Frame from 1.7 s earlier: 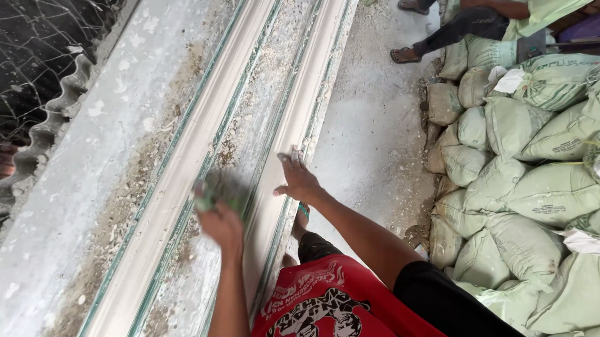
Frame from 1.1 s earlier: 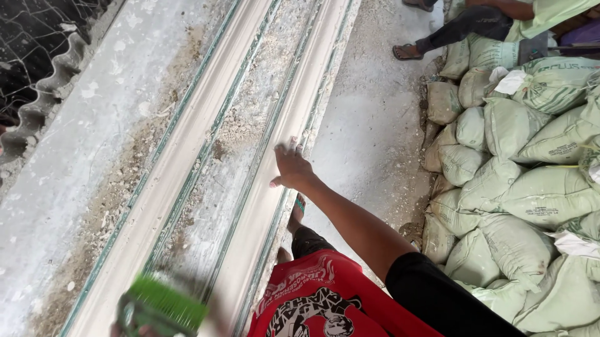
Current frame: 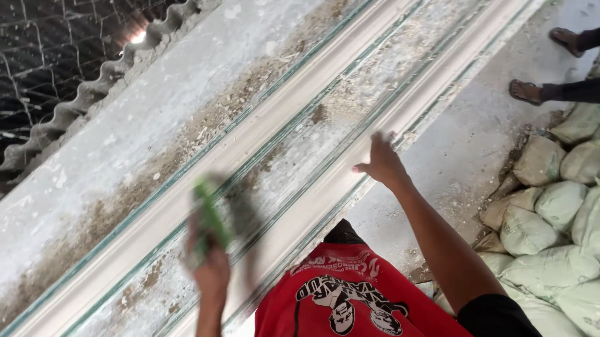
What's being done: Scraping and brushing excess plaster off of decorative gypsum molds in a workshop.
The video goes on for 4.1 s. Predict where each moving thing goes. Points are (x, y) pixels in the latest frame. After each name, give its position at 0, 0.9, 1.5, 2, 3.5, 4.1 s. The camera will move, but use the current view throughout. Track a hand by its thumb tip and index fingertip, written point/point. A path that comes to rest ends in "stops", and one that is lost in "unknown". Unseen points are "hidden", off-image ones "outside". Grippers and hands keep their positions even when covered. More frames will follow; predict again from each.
green scrub brush: (208, 217) (143, 195) (276, 72) (84, 233) (272, 16) (151, 164)
left hand: (209, 236)/(194, 214) (140, 203)/(115, 177) (266, 58)/(254, 36) (70, 228)/(70, 229) (290, 25)/(278, 15) (142, 172)/(109, 165)
right hand: (352, 169)/(378, 131) (355, 171)/(384, 132) (360, 173)/(387, 134) (354, 165)/(378, 128) (388, 79)/(393, 54) (390, 78)/(396, 53)

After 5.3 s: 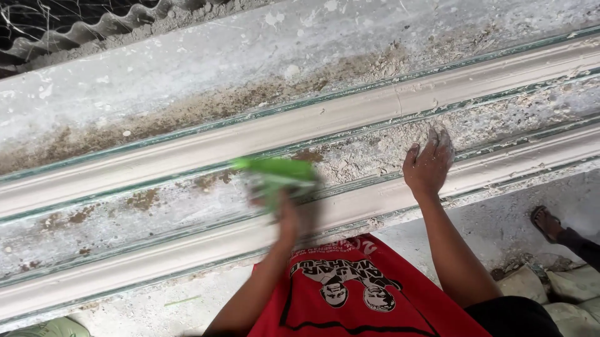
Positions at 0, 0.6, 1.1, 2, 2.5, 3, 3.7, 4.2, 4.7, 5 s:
green scrub brush: (276, 175) (194, 203) (396, 151) (392, 189) (394, 212) (339, 260) (497, 183) (365, 209) (362, 203) (231, 227)
left hand: (280, 191)/(261, 185) (192, 204)/(175, 179) (395, 154)/(396, 121) (391, 203)/(401, 168) (387, 217)/(394, 216) (352, 268)/(344, 261) (484, 194)/(507, 170) (378, 227)/(375, 204) (350, 210)/(331, 187) (235, 221)/(220, 213)
right hand: (415, 146)/(434, 128) (419, 148)/(432, 132) (434, 152)/(440, 137) (420, 250)/(414, 246) (404, 260)/(402, 257) (407, 255)/(401, 251) (419, 217)/(414, 210) (445, 208)/(424, 209) (478, 212)/(467, 205) (465, 210)/(457, 208)

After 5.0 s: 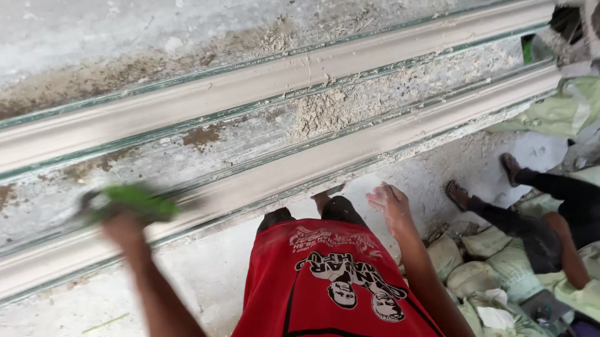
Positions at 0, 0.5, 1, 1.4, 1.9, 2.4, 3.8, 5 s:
green scrub brush: (131, 204) (313, 104) (317, 90) (190, 118) (300, 97) (374, 100) (320, 33) outside
left hand: (135, 196)/(119, 189) (302, 118)/(284, 92) (320, 106)/(293, 83) (196, 125)/(159, 119) (292, 107)/(261, 97) (355, 103)/(340, 81) (304, 38)/(290, 12) (221, 4)/outside
right hand: (385, 185)/(379, 185) (400, 120)/(393, 115) (415, 94)/(410, 90) (407, 99)/(409, 82) (410, 95)/(408, 79) (408, 96)/(408, 78) (397, 96)/(403, 77) (403, 102)/(412, 82)

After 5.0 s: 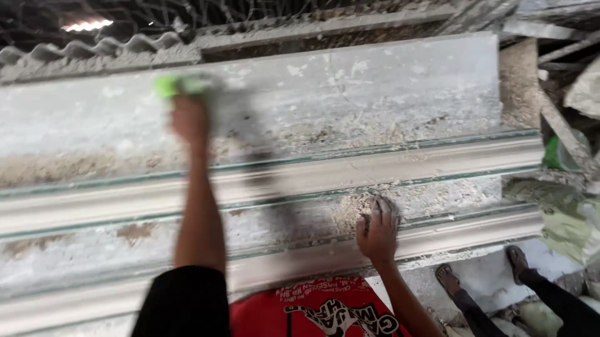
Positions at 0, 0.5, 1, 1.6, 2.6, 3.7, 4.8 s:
green scrub brush: (186, 88) (307, 96) (403, 133) (298, 136) (447, 86) (543, 150) (324, 206)
left hand: (202, 93)/(183, 85) (298, 102)/(287, 81) (398, 137)/(387, 131) (306, 130)/(290, 124) (449, 105)/(443, 88) (529, 138)/(513, 125) (340, 216)/(306, 213)
right hand: (363, 216)/(375, 198) (365, 222)/(377, 203) (438, 221)/(439, 205) (509, 182)/(530, 163) (520, 174)/(543, 155) (486, 179)/(498, 162) (522, 167)/(532, 151)

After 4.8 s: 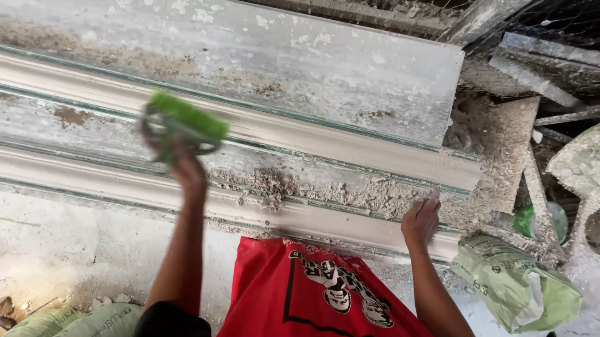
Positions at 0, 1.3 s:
green scrub brush: (184, 124) (215, 147)
left hand: (193, 138)/(165, 122) (209, 165)/(194, 133)
right hand: (420, 196)/(438, 187) (434, 198)/(445, 188)

